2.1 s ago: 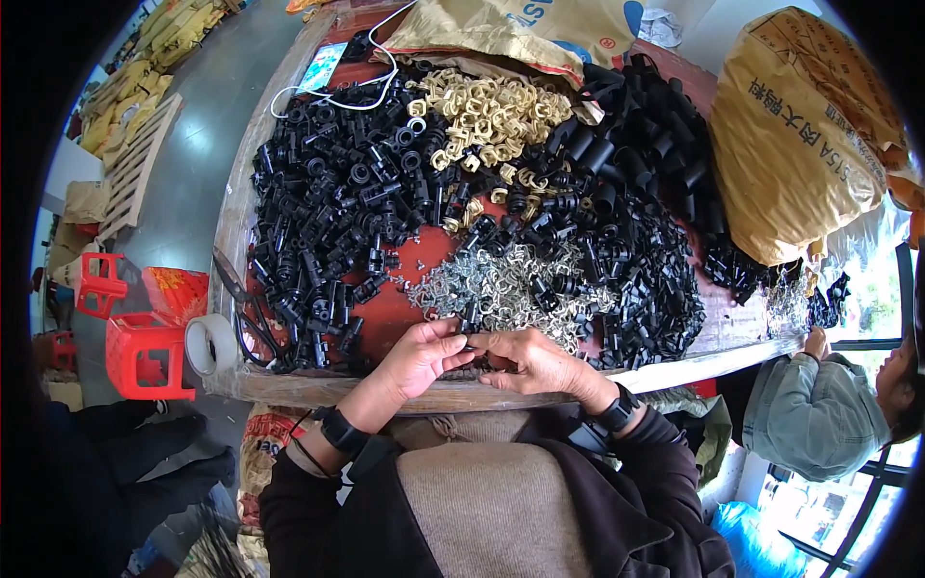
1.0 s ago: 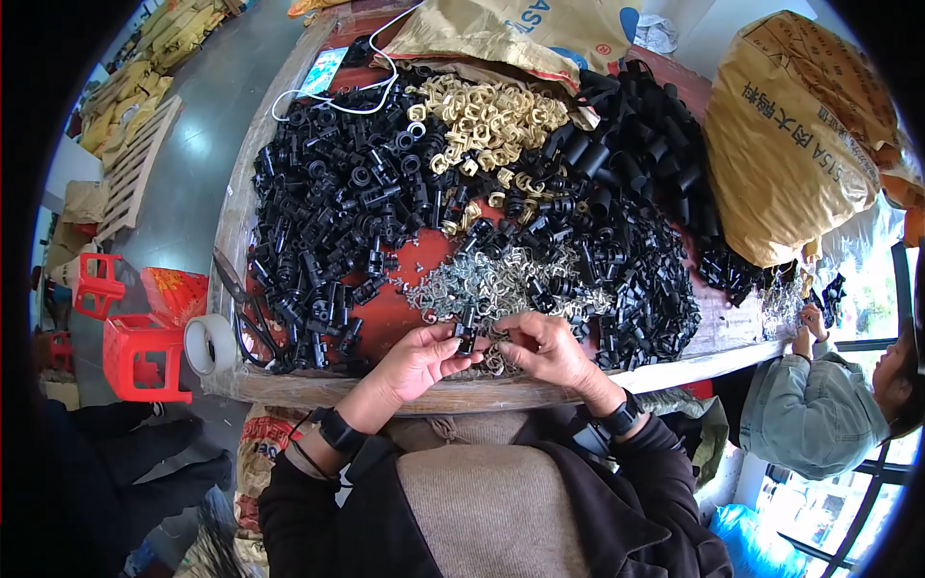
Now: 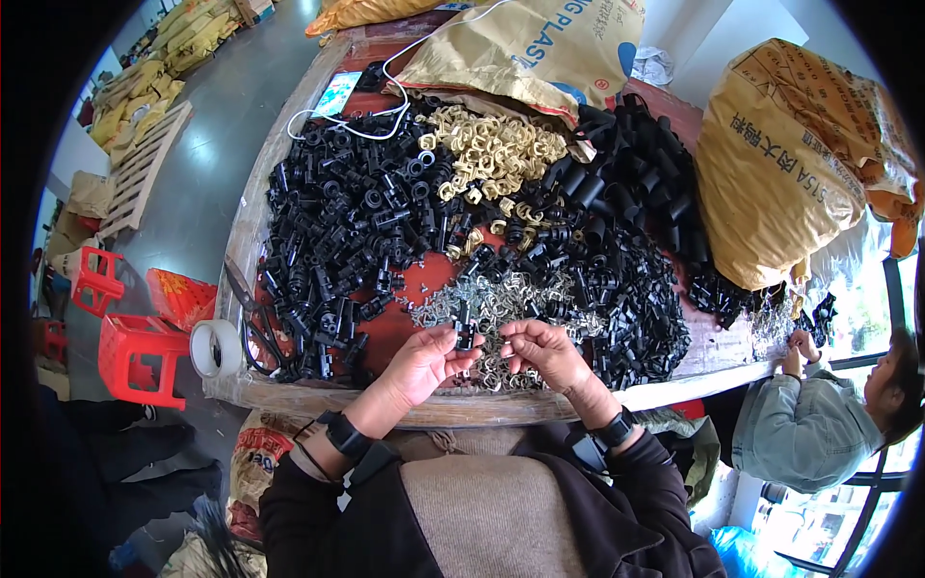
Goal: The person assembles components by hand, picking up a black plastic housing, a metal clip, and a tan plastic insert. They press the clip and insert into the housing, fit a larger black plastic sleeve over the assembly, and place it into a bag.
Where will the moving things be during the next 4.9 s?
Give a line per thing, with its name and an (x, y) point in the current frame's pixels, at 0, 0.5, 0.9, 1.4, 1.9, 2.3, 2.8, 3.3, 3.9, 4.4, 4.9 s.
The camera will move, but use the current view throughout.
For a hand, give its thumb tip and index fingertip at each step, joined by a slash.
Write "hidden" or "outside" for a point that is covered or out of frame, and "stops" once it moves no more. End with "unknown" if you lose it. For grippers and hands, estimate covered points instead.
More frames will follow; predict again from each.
black plastic housing: (464, 329) (479, 336) (480, 338) (469, 325) (462, 319) (472, 326) (472, 327) (480, 330) (484, 335) (486, 335) (466, 318)
left hand: (449, 332)/(467, 327) (463, 338)/(481, 332) (463, 338)/(482, 332) (451, 325)/(468, 325) (451, 324)/(465, 321) (459, 331)/(473, 324) (459, 332)/(470, 328) (463, 336)/(473, 328) (470, 342)/(478, 339) (473, 343)/(485, 344) (456, 329)/(471, 325)
right hand: (515, 339)/(504, 334) (495, 355)/(489, 351) (496, 345)/(492, 345) (494, 356)/(498, 348) (500, 346)/(504, 348) (507, 334)/(498, 347) (510, 334)/(505, 335) (500, 343)/(501, 340) (501, 356)/(496, 346) (504, 361)/(495, 350) (497, 303)/(502, 298)

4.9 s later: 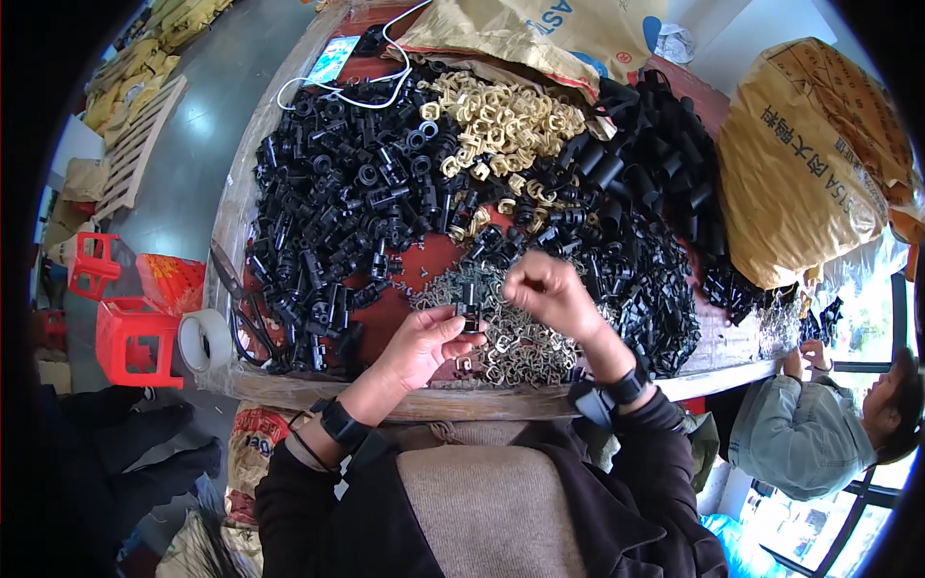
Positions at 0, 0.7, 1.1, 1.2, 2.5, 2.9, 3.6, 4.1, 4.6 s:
black plastic housing: (470, 308) (451, 304) hidden hidden (478, 318) (482, 322) (488, 324) (482, 313) (500, 319)
tan plastic insert: hidden (515, 235) (515, 303) (515, 310) (510, 333) (485, 336) (486, 333) (480, 323) (501, 330)
left hand: (458, 320)/(474, 314) (436, 314)/(458, 300) unknown
right hand: (504, 293)/(509, 288) (511, 240)/(519, 242) (529, 292)/(523, 295) (527, 307)/(523, 310) (523, 330)/(524, 327) (495, 326)/(499, 322) (517, 317)/(530, 309) (585, 334)/(590, 328) (560, 338)/(563, 330)

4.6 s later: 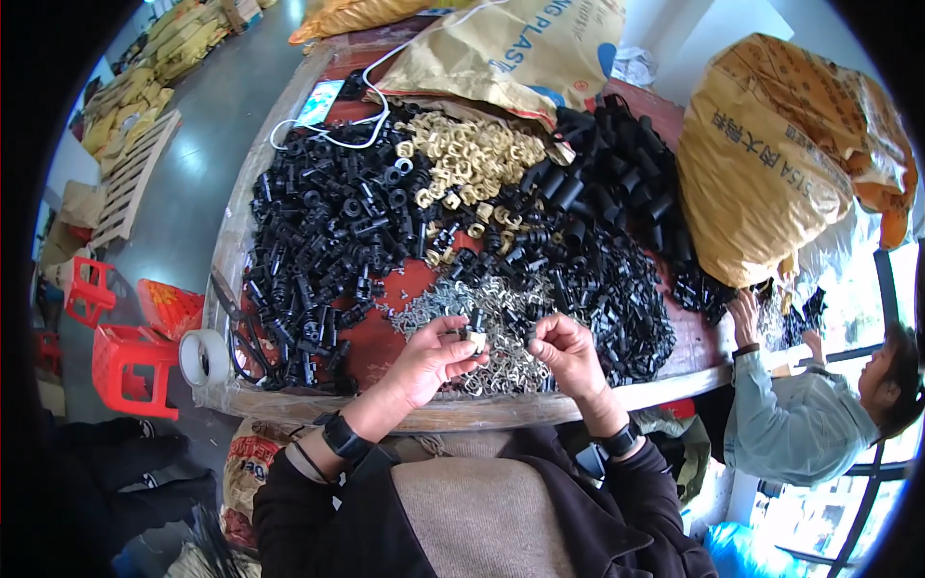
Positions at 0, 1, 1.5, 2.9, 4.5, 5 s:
black plastic housing: (474, 331) (470, 331) (461, 312) (470, 381) hidden hidden
tan plastic insert: (476, 341) (475, 335) (463, 326) (475, 384) hidden hidden
small black plastic button: (532, 340) (476, 328) hidden hidden hidden hidden
large black plastic sleeve with strap: hidden hidden (579, 216) (509, 371) (530, 379) (654, 397)
left hand: (467, 342)/(467, 322) (469, 334)/(471, 315) (455, 325)/(456, 298) (474, 392)/(474, 334) (486, 366)/(472, 320) (445, 306)/(441, 285)
right hand: (530, 344)/(533, 337) (478, 352)/(490, 330) (585, 243)/(581, 219) (521, 334)/(510, 370) (521, 419)/(505, 344) (654, 394)/(656, 387)

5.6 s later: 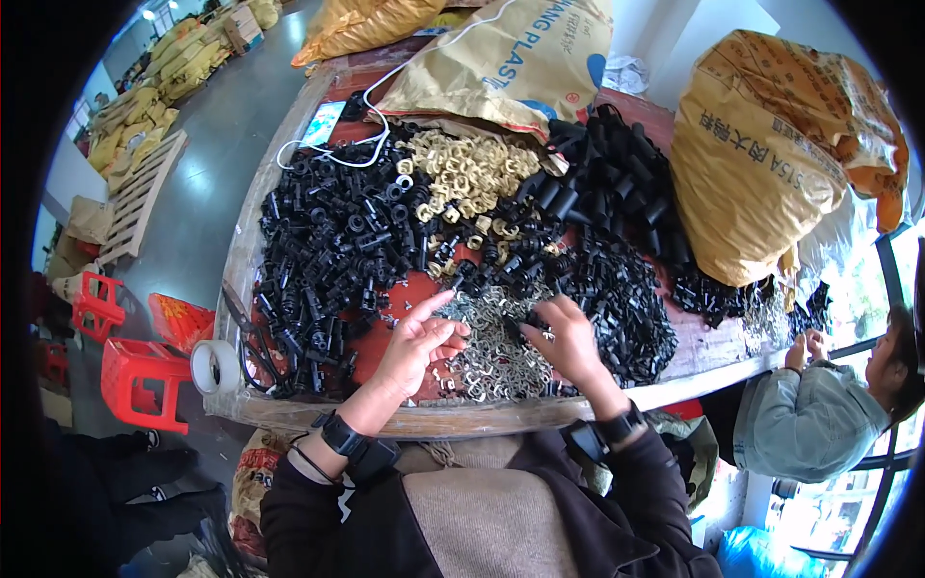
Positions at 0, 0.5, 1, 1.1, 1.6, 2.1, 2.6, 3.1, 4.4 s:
black plastic housing: (520, 327) (466, 290) (462, 332) (469, 336) (474, 355) (475, 326) (450, 325) stops
left hand: (453, 324)/(452, 294) (428, 315)/(430, 294) (443, 340)/(443, 324) (448, 348)/(446, 328) (455, 362)/(453, 346) (443, 337)/(444, 332) (453, 343)/(452, 339) (459, 343)/(458, 344) (455, 335)/(442, 282)
right hand: (535, 328)/(544, 313) (481, 308)/(476, 297) (492, 344)/(474, 331) (491, 348)/(476, 328) (487, 368)/(481, 328) (478, 348)/(484, 320) (466, 348)/(471, 334) (468, 345)/(469, 348) (480, 349)/(483, 349)

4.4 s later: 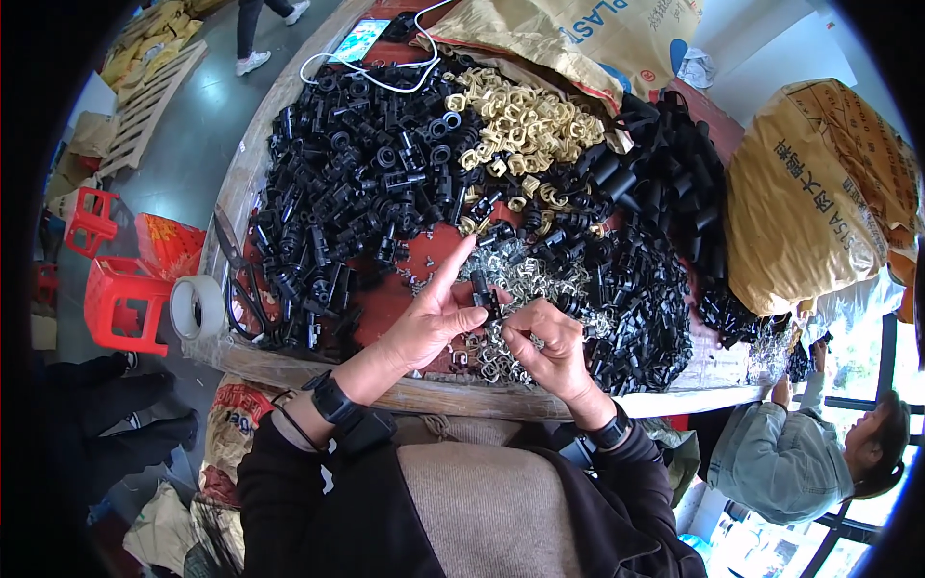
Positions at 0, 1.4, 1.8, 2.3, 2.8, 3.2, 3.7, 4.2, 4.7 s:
black plastic housing: (486, 299) (501, 310) (495, 311) (491, 316) (489, 314) (486, 307) (500, 323) (495, 309) (500, 317)
small metal clip: hidden hidden hidden hidden hidden (530, 322) (514, 338) (506, 323) hidden
left hand: (486, 312)/(477, 243) (489, 317)/(501, 292) (488, 323)/(495, 288) (478, 314)/(479, 272) (474, 317)/(471, 269) (470, 315)/(465, 269) (483, 333)/(482, 277) (480, 320)/(477, 272) (483, 323)/(478, 273)
right hand: (509, 331)/(513, 332) (504, 335)/(505, 329) (499, 332)/(505, 329) (510, 350)/(507, 330) (521, 332)/(523, 320) (536, 318)/(530, 317) (526, 336)/(521, 322) (511, 329)/(514, 326) (519, 331)/(526, 330)

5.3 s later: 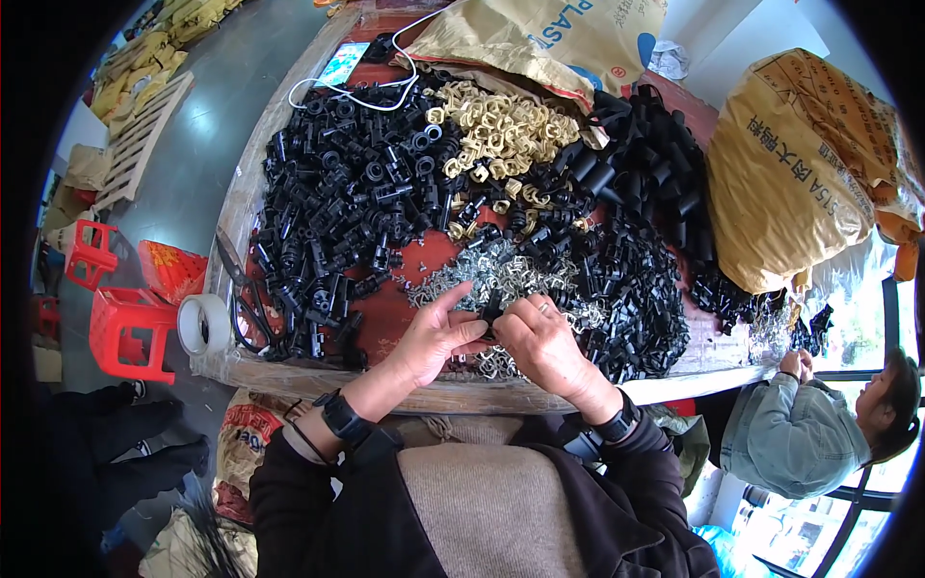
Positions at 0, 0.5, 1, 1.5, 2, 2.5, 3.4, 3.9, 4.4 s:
black plastic housing: (490, 312) (482, 300) (465, 300) (470, 316) (486, 321) (489, 317) (491, 310) (479, 303) (471, 299)
tan plastic insert: hidden hidden hidden (519, 263) (501, 335) (497, 324) (493, 319) (476, 313) (469, 309)
left hand: (478, 323)/(471, 285) (467, 310)/(460, 271) (451, 303)/(436, 263) (456, 330)/(457, 265) (471, 336)/(472, 279) (475, 330)/(473, 285) (484, 324)/(478, 294) (468, 311)/(462, 285) (462, 310)/(460, 284)
right hand: (505, 332)/(504, 328) (500, 299)/(508, 294) (510, 216)/(506, 207) (524, 264)/(526, 260) (510, 329)/(505, 333) (502, 316)/(506, 318) (499, 315)/(510, 316) (613, 352)/(617, 351) (611, 309)/(617, 316)

